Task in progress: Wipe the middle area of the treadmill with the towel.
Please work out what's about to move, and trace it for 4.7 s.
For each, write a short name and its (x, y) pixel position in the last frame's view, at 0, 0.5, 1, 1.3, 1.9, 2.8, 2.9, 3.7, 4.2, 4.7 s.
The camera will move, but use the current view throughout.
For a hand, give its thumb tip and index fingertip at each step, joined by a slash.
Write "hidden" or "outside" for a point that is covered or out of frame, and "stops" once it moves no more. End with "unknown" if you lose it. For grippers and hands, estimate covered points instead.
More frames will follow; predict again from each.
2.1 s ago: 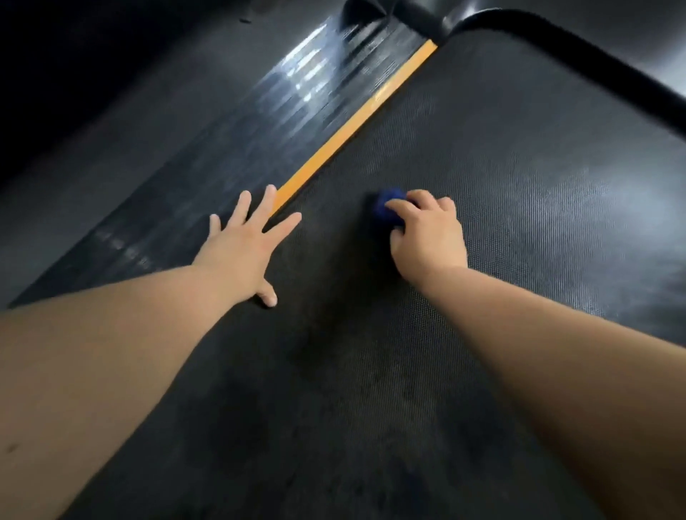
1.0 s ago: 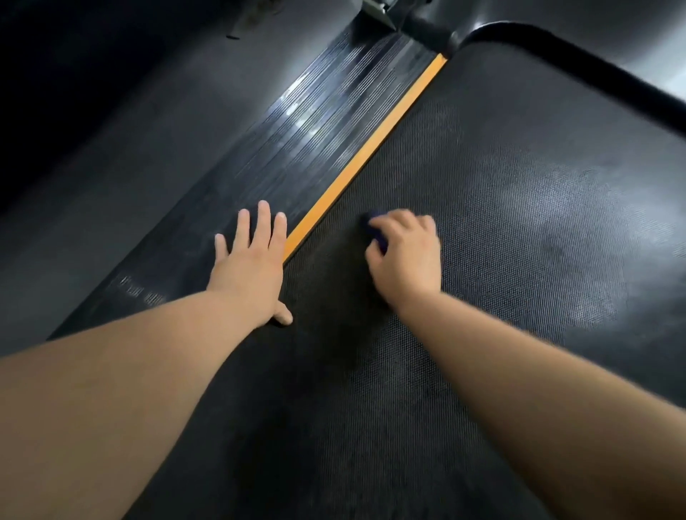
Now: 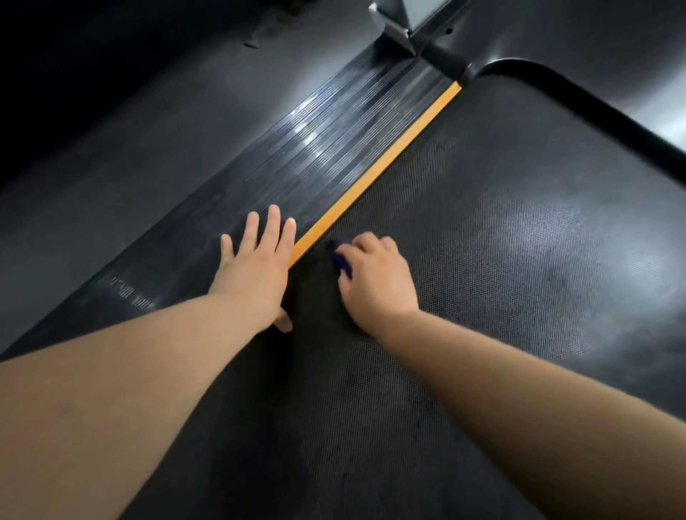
blue towel: (341, 258) (360, 237) (361, 222) (392, 199) (313, 275) (246, 347) (312, 268) (281, 332) (272, 387) (258, 371)
left hand: (287, 319)/(288, 212) (293, 324)/(289, 213) (293, 323)/(290, 210) (291, 326)/(291, 211) (292, 319)/(291, 214) (244, 392)/(220, 282) (239, 395)/(223, 281) (238, 386)/(244, 277) (241, 388)/(244, 277) (231, 398)/(244, 283)
right hand: (341, 265)/(340, 243) (364, 250)/(354, 226) (367, 229)/(360, 202) (393, 208)/(392, 181) (322, 279)/(310, 249) (261, 357)/(241, 318) (315, 293)/(304, 257) (278, 354)/(276, 318) (271, 419)/(262, 381) (263, 385)/(258, 344)

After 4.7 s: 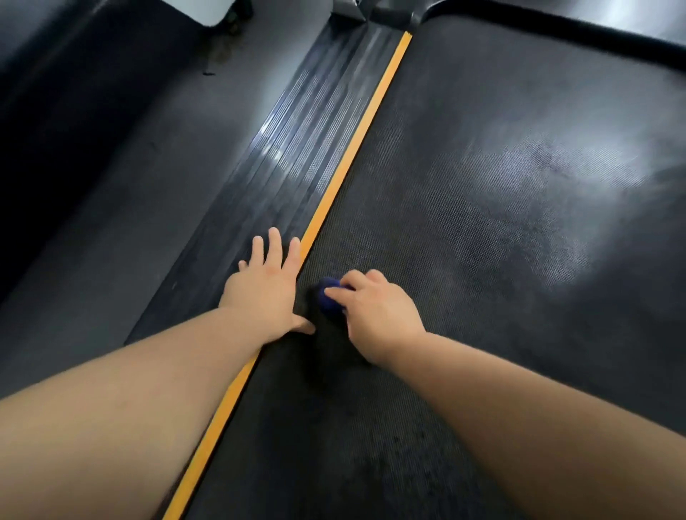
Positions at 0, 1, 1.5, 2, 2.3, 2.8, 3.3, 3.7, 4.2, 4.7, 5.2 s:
blue towel: (332, 295) (400, 252) (465, 263) (485, 266) (401, 303) (441, 335) (462, 353) (470, 337) (408, 327) (360, 317) (480, 385)
left hand: (317, 327)/(296, 232) (333, 326)/(326, 232) (380, 362)/(382, 269) (379, 361)/(380, 269) (381, 361)/(381, 270) (456, 373)/(474, 310) (470, 389)/(473, 358) (489, 365)/(487, 334) (404, 343)/(422, 313) (339, 340)/(359, 304) (469, 396)/(484, 382)
right hand: (341, 303)/(325, 275) (417, 270)/(399, 243) (478, 283)/(463, 258) (498, 283)/(485, 262) (415, 316)/(402, 294) (502, 323)/(518, 286) (527, 346)/(559, 303) (519, 355)/(557, 304) (519, 354)/(558, 307) (466, 324)/(492, 283) (564, 357)/(606, 326)

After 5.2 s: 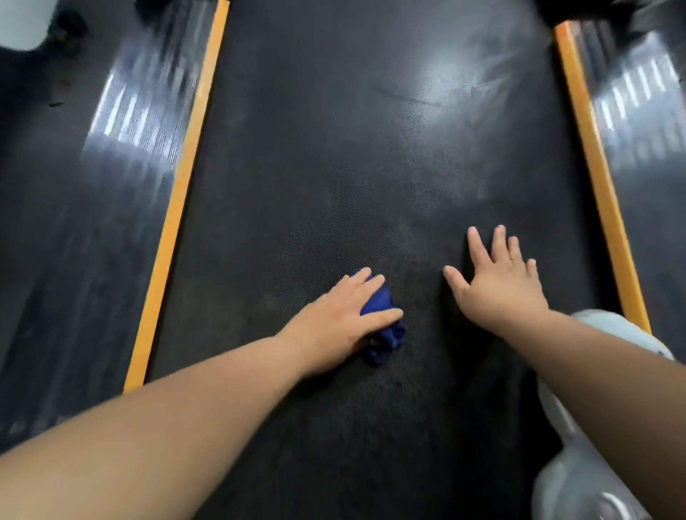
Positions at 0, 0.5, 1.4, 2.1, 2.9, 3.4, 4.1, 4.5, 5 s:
blue towel: (379, 317) (383, 312) (426, 292) (439, 235) (457, 290) (503, 247) (529, 293) (548, 250) (560, 222)
left hand: (369, 331)/(386, 313) (383, 316)/(410, 283) (423, 296)/(435, 256) (408, 325)/(361, 240) (402, 324)/(360, 236) (454, 342)/(439, 245) (466, 346)/(469, 254) (486, 340)/(465, 265) (512, 325)/(466, 267)
right hand: (445, 264)/(475, 224) (448, 312)/(467, 239) (450, 314)/(471, 234) (476, 225)/(484, 192) (466, 306)/(460, 286) (503, 257)/(503, 241) (536, 301)/(520, 276) (564, 270)/(554, 250) (575, 246)/(570, 209)

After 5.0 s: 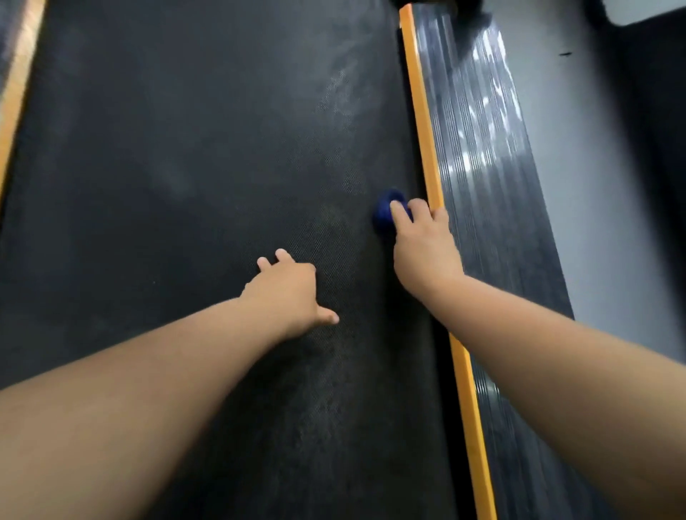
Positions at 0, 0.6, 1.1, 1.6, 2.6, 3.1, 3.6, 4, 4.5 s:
blue towel: (392, 212) (397, 232) (398, 224) (405, 305) (401, 307) (398, 300) (415, 301) (414, 356) (411, 366)
left hand: (340, 319)/(311, 263) (338, 333)/(347, 245) (335, 334)/(347, 246) (337, 332)/(348, 245) (343, 344)/(347, 251) (322, 384)/(317, 291) (275, 404)/(305, 313) (284, 405)/(293, 312) (255, 448)/(252, 342)
right hand: (406, 235)/(400, 199) (411, 271)/(392, 225) (400, 254)/(394, 219) (407, 318)/(397, 291) (409, 334)/(398, 312) (404, 302)/(395, 285) (424, 321)/(409, 289) (424, 375)/(414, 340) (417, 374)/(411, 333)

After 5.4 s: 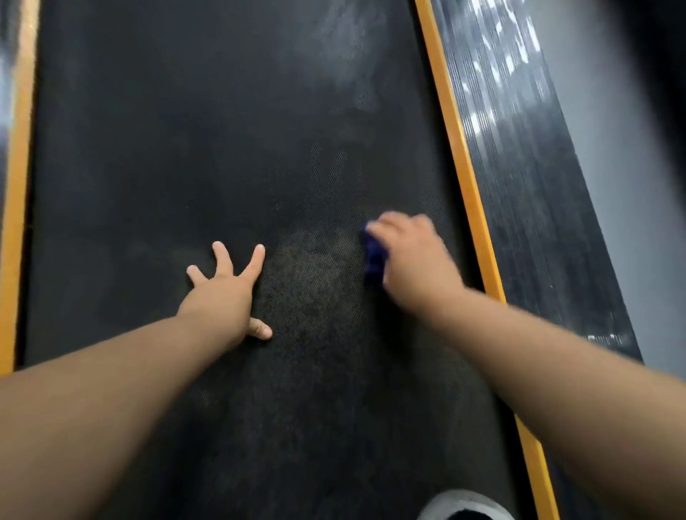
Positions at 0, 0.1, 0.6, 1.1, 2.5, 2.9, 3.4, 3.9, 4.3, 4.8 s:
blue towel: (375, 250) (386, 219) (380, 211) (354, 235) (299, 260) (271, 263) (243, 262) (234, 296) (209, 258) (180, 259)
left hand: (271, 332)/(260, 241) (273, 334)/(261, 242) (270, 338)/(259, 241) (267, 341)/(249, 250) (227, 354)/(200, 264) (218, 354)/(186, 269) (218, 354)/(188, 268) (214, 356)/(172, 273) (202, 356)/(155, 278) (201, 354)/(154, 278)
right hand: (384, 253)/(372, 228) (387, 220)/(389, 190) (381, 217)/(375, 190) (355, 255)/(343, 228) (303, 294)/(269, 250) (278, 273)/(244, 238) (248, 270)/(228, 236) (241, 309)/(214, 278) (209, 253)/(193, 234) (176, 251)/(158, 232)

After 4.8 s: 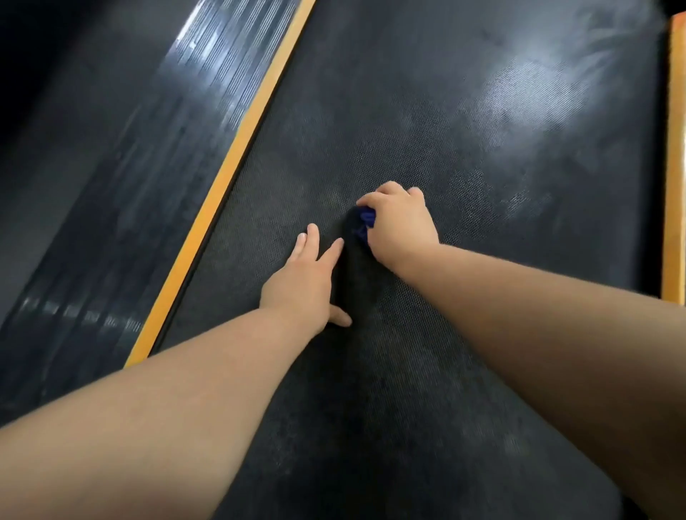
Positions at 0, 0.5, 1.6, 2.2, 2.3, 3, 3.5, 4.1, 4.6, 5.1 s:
blue towel: (368, 223) (401, 240) (374, 213) (342, 285) (344, 271) (339, 183) (321, 201) (259, 297) (255, 320) (261, 300)
left hand: (348, 316)/(339, 230) (430, 260)/(427, 182) (380, 232)/(375, 202) (334, 308)/(349, 280) (327, 285)/(347, 259) (328, 201)/(327, 179) (309, 220)/(312, 192) (221, 286)/(208, 206) (200, 291)/(173, 199) (206, 301)/(180, 198)
right hand: (372, 215)/(361, 191) (407, 311)/(437, 262) (378, 365)/(431, 288) (349, 349)/(410, 264) (349, 345)/(412, 261) (350, 351)/(376, 252) (351, 348)/(378, 252) (241, 309)/(242, 261) (249, 348)/(244, 298) (264, 318)/(247, 298)

